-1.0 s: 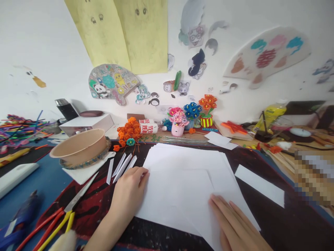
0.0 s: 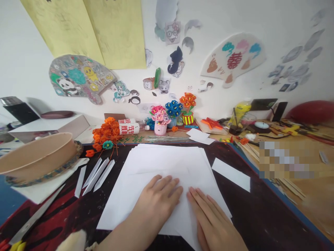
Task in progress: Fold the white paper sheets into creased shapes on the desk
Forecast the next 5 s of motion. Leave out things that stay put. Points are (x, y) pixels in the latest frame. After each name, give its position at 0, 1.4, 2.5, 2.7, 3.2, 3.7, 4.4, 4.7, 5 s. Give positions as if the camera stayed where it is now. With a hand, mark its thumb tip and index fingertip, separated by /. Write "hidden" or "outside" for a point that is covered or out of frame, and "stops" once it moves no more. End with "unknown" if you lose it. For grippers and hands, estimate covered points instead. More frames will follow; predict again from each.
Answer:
left hand: (178, 196)/(183, 191) (186, 204)/(192, 188) (183, 209)/(187, 187) (174, 187)/(180, 170) (177, 201)/(181, 181) (171, 202)/(175, 180) (155, 197)/(156, 178) (141, 193)/(142, 177) (128, 194)/(133, 177)
right hand: (205, 218)/(187, 197) (207, 223)/(191, 202) (204, 220)/(191, 203) (203, 220)/(191, 202) (202, 219)/(189, 201) (189, 187)/(177, 174) (171, 187)/(165, 174) (168, 192)/(153, 178) (184, 188)/(166, 174)

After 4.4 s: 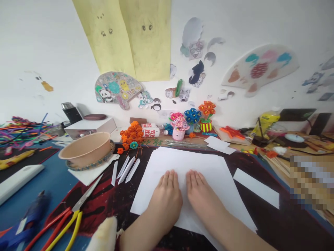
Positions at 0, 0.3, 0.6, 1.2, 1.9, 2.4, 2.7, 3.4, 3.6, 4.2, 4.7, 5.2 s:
left hand: (177, 194)/(178, 178) (165, 188)/(165, 175) (154, 187)/(157, 174) (162, 188)/(163, 177) (181, 177)/(176, 175) (185, 172)/(186, 175) (182, 168)/(184, 174) (183, 180)/(186, 176) (204, 213)/(203, 193) (206, 212)/(209, 202) stops
right hand: (192, 188)/(185, 175) (189, 192)/(175, 178) (204, 191)/(187, 176) (215, 191)/(199, 174) (192, 172)/(193, 174) (194, 171)/(193, 173) (197, 171)/(204, 178) (208, 177)/(219, 189) (224, 196)/(224, 204) (235, 228)/(220, 226) (234, 226)/(220, 227) (231, 224)/(213, 208)

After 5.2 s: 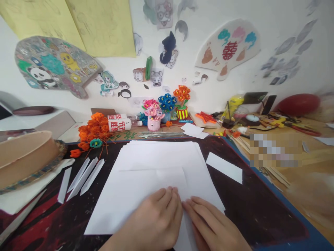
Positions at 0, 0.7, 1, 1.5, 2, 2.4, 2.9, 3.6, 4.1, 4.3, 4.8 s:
white paper sheet: (160, 201) (160, 202) (159, 206) (158, 206) (157, 206) (159, 205) (157, 206) (152, 207) (154, 206) (154, 202) (150, 202)
left hand: (180, 214)/(183, 201) (185, 187)/(186, 175) (185, 190)/(186, 172) (181, 189)/(184, 173) (155, 190)/(160, 173) (152, 192)/(158, 175) (133, 193)/(136, 175) (98, 192)/(105, 194) (123, 185)/(120, 183) (120, 178)/(117, 175) (103, 177)/(102, 174)
right hand: (202, 219)/(185, 206) (201, 222)/(183, 209) (200, 223)/(182, 209) (193, 214)/(179, 205) (190, 213)/(178, 203) (176, 186)/(168, 178) (174, 184)/(167, 180) (168, 176)/(166, 179) (170, 177)/(174, 177) (172, 170)/(179, 172) (177, 163)/(180, 155)

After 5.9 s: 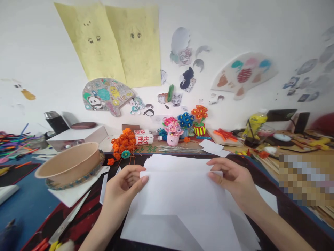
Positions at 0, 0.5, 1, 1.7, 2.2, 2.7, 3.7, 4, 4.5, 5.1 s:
white paper sheet: (187, 204) (183, 211) (184, 212) (186, 215) stops
left hand: (148, 176)/(144, 171) (165, 206)/(168, 186) (176, 217)/(178, 203) (174, 215)/(180, 199) (182, 220)/(177, 195) (181, 216)/(172, 193) (171, 210)/(163, 193) (169, 208)/(164, 189) (165, 205)/(161, 190) (158, 202)/(160, 191)
right hand: (208, 173)/(207, 166) (193, 194)/(185, 186) (185, 217)/(175, 208) (186, 218)/(175, 200) (187, 223)/(174, 192) (185, 223)/(173, 194) (173, 220)/(164, 195) (175, 221)/(161, 196) stops

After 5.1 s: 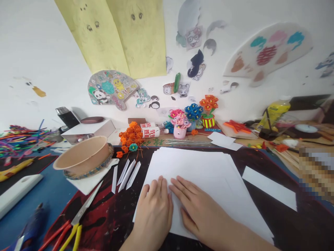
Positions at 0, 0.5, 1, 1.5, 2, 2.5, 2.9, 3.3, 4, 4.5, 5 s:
white paper sheet: (193, 207) (189, 211) (198, 209) (197, 211) (198, 214) (201, 218) (198, 216) (199, 216) (188, 196) (191, 202) (186, 210)
left hand: (166, 194)/(168, 183) (166, 185)/(166, 180) (175, 182)/(175, 171) (176, 182)/(177, 187) (174, 180)/(174, 192) (176, 177)/(172, 186) (178, 181)/(175, 190) (173, 178)/(171, 190) (158, 163)/(155, 168) (172, 170)/(174, 175) (190, 180)/(192, 185)
right hand: (184, 210)/(168, 189) (189, 186)/(189, 181) (197, 183)/(198, 191) (201, 184)/(200, 191) (197, 188)/(193, 194) (197, 187)/(200, 198) (197, 191)/(200, 199) (201, 197)/(206, 199) (210, 169)/(215, 174) (210, 166)/(216, 172) (200, 177)/(204, 182)

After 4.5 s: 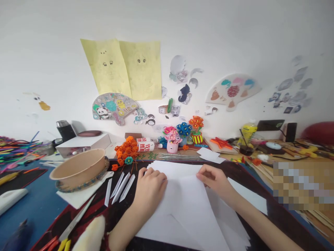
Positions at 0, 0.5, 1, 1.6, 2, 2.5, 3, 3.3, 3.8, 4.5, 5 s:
white paper sheet: (181, 208) (176, 216) (185, 216) (189, 222) (189, 223) (188, 225) (187, 227) (189, 227) (188, 229) (185, 225) (185, 225)
left hand: (165, 179)/(167, 184) (180, 188)/(182, 193) (172, 187)/(175, 187) (185, 200)/(184, 210) (185, 198)/(181, 205) (177, 200)/(172, 206) (159, 206)/(153, 213) (148, 211)/(141, 217) (158, 212)/(158, 215) outside outside
right hand: (196, 174)/(202, 180) (188, 184)/(192, 191) (200, 184)/(202, 190) (192, 195)/(194, 203) (193, 203)/(195, 213) (193, 203)/(196, 213) (194, 204)/(197, 214) (194, 204)/(198, 215) (192, 202)/(202, 214) (175, 206)/(185, 207) (187, 202)/(197, 200)

